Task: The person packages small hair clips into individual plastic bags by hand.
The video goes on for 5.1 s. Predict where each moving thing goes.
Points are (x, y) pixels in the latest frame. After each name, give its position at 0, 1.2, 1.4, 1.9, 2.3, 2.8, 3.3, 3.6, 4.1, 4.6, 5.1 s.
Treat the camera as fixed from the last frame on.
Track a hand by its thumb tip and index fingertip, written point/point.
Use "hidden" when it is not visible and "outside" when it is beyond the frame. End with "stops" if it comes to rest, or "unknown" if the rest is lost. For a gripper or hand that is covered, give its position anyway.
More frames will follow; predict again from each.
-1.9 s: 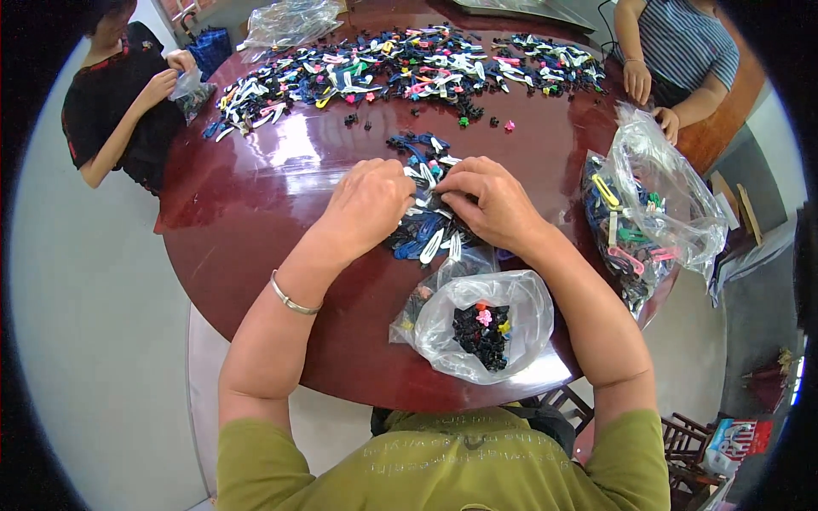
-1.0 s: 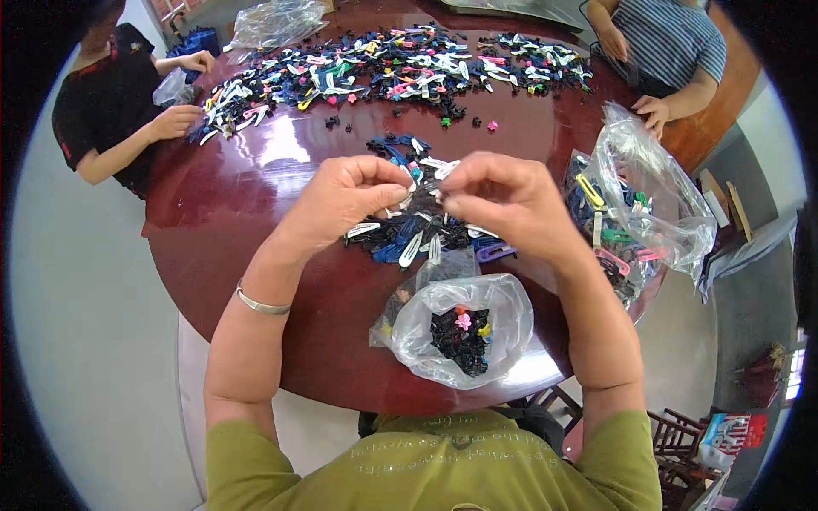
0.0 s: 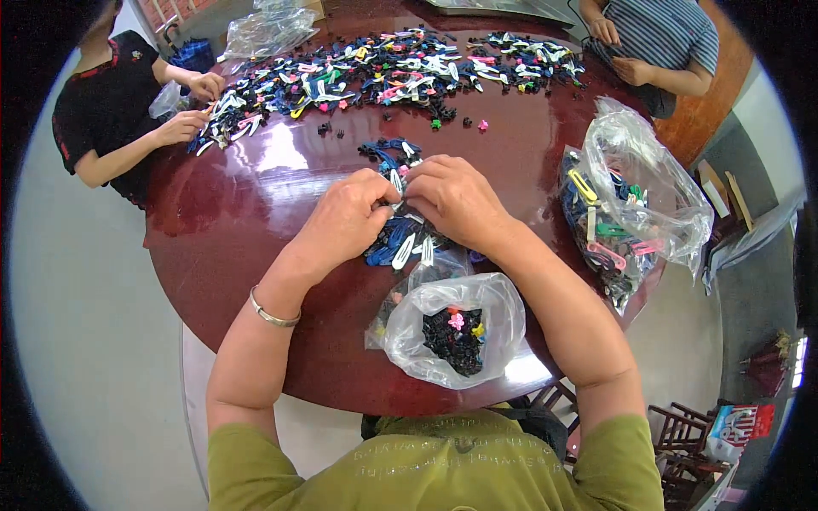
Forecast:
small teal flower clip: hidden hidden (411, 186) (418, 180) (430, 174) (472, 373) stops
left hand: (382, 207)/(390, 198) (378, 205)/(388, 193) (379, 208)/(388, 196) (379, 207)/(386, 196) (390, 207)/(394, 195) (405, 203)/(405, 195) (414, 201)/(414, 189) (402, 217)/(398, 211) (362, 174)/(363, 153) (367, 158)/(370, 153) (400, 181)/(399, 171)
right hand: (414, 203)/(415, 192) (422, 194)/(418, 179) (422, 194)/(422, 180) (427, 184)/(421, 170) (434, 179)/(432, 170) (445, 223)/(444, 198) (458, 233)/(460, 224) (445, 209)/(442, 196) (430, 202)/(432, 195) (432, 203)/(435, 194) (424, 200)/(421, 180)

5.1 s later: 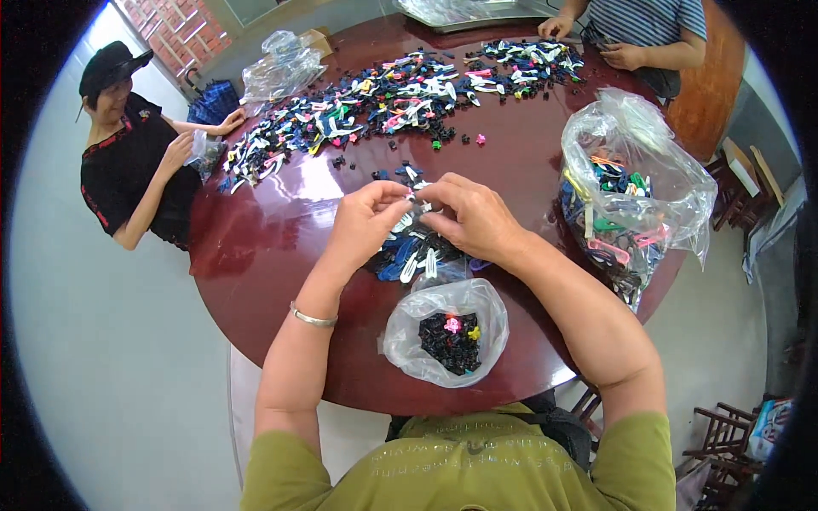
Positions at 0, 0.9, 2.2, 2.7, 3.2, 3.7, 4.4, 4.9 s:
left hand: (406, 203)/(406, 194) (389, 214)/(390, 208) (373, 201)/(379, 195) (376, 199)/(381, 192) (389, 201)/(390, 192) (376, 207)/(374, 207) (362, 218)/(363, 213) (404, 225)/(407, 225)
right hand: (428, 218)/(424, 201) (450, 287)/(453, 278) (423, 182)/(411, 174) (428, 177)/(425, 171) (424, 226)/(421, 214) (431, 224)/(427, 215) (451, 224)/(446, 221) (419, 241)/(407, 219)

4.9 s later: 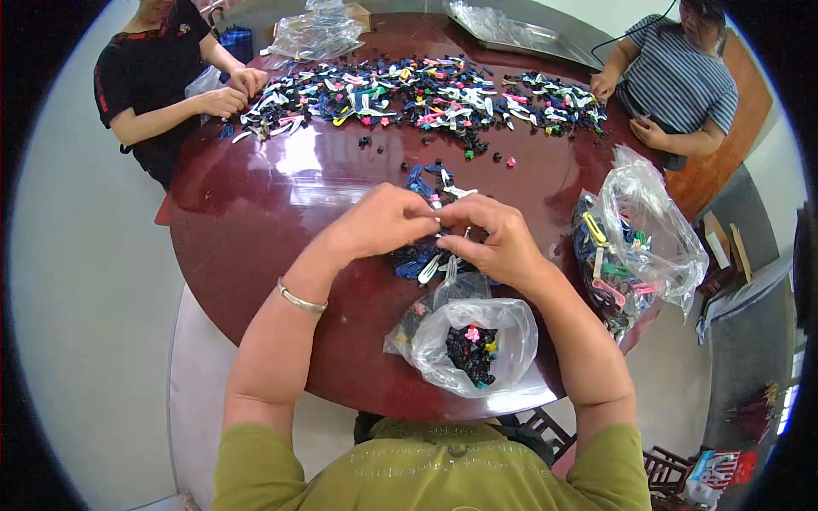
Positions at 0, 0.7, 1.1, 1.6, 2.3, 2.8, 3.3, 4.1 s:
left hand: (426, 223)/(425, 224) (390, 178)/(391, 175) (407, 173)/(416, 163) (395, 189)/(406, 182) (404, 193)/(408, 179) (408, 190)/(417, 176) (414, 199)/(426, 193) (431, 212)/(441, 201)
right hand: (444, 243)/(439, 219) (499, 307)/(497, 297) (476, 213)/(477, 187) (462, 216)/(461, 194) (423, 195)/(425, 185) (434, 191)/(437, 185) (468, 214)/(471, 208) (480, 254)/(484, 231)

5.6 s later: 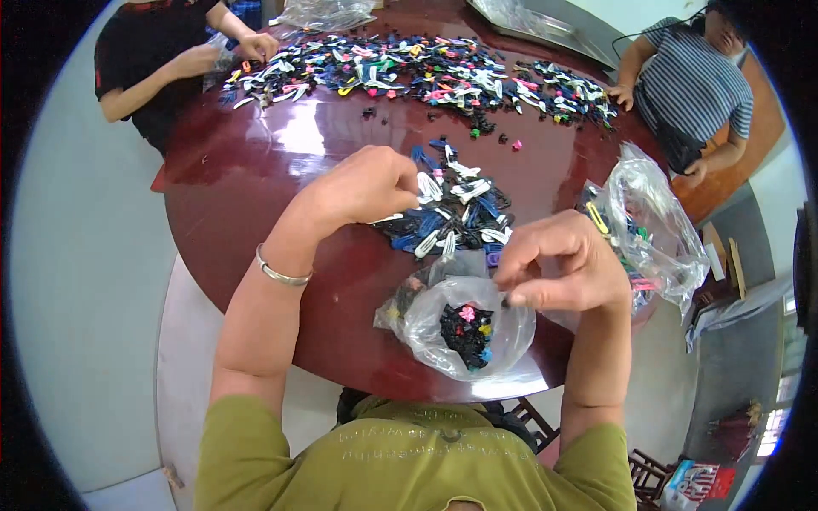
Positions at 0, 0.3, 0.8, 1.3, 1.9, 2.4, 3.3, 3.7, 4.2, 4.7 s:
small black claw clip: hidden hidden hidden hidden hidden hidden hidden (469, 248) (511, 272) hidden
left hand: (414, 201)/(415, 190) (400, 230)/(400, 217) (401, 232)/(400, 228) (408, 214)/(408, 212) (422, 203)/(427, 197) (425, 195)/(431, 185) (404, 264)/(407, 253) (408, 257)/(412, 257) (421, 206)/(423, 204) (425, 202)/(423, 207)
right hand: (506, 285)/(510, 269) (477, 227)/(477, 214) (447, 244)/(442, 222) (481, 216)/(481, 201) (473, 202)/(480, 196) (511, 280)/(511, 267) (503, 293)/(497, 273) (480, 256)/(479, 240) (519, 284)/(520, 267) (472, 207)/(477, 198)

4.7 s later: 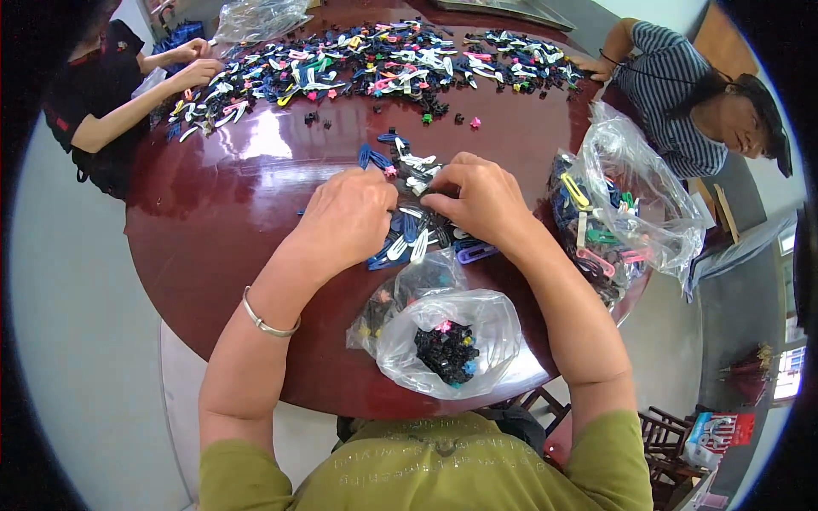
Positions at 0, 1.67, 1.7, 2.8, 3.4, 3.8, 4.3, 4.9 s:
small light pink flower clip: (390, 170) hidden hidden hidden (452, 258) (426, 363) stops
left hand: (380, 206)/(379, 211) (392, 190)/(386, 188) (390, 191)/(385, 189) (405, 196)/(405, 181) (375, 188)/(378, 179) (358, 220)/(360, 211) (377, 220)/(376, 211) (401, 206)/(399, 199)
right hand: (434, 200)/(438, 189) (443, 190)/(439, 182) (450, 195)/(447, 189) (438, 260)/(431, 225) (454, 265)/(463, 255) (425, 219)/(428, 211) (411, 232)/(407, 211) (429, 212)/(427, 198)

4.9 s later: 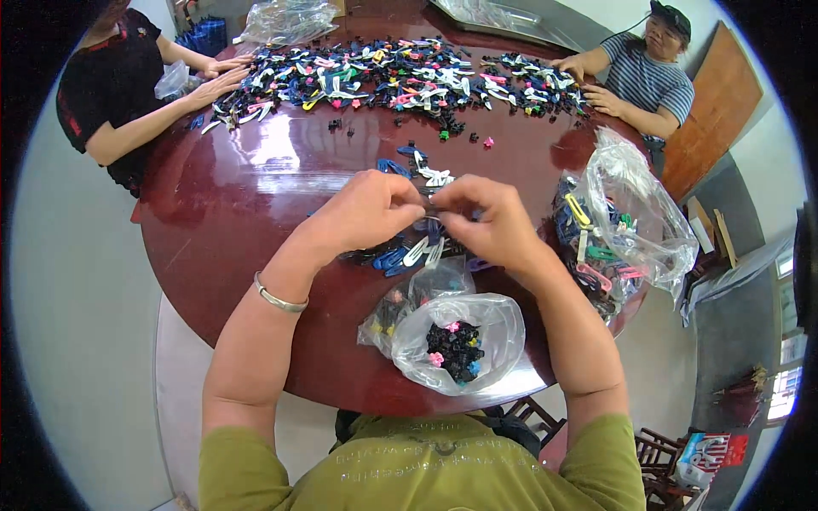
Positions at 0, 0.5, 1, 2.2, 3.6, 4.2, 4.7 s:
left hand: (414, 215)/(412, 208) (398, 198)/(392, 195) (390, 198)/(379, 192) (400, 188)/(399, 171) (396, 180)/(398, 178) (386, 166)/(390, 161) (390, 168)/(394, 162)
right hand: (441, 221)/(440, 208) (454, 212)/(453, 203) (416, 170)/(417, 159) (429, 169)/(431, 157) (445, 194)/(437, 182) (410, 205)/(407, 194) (443, 171)/(437, 158)

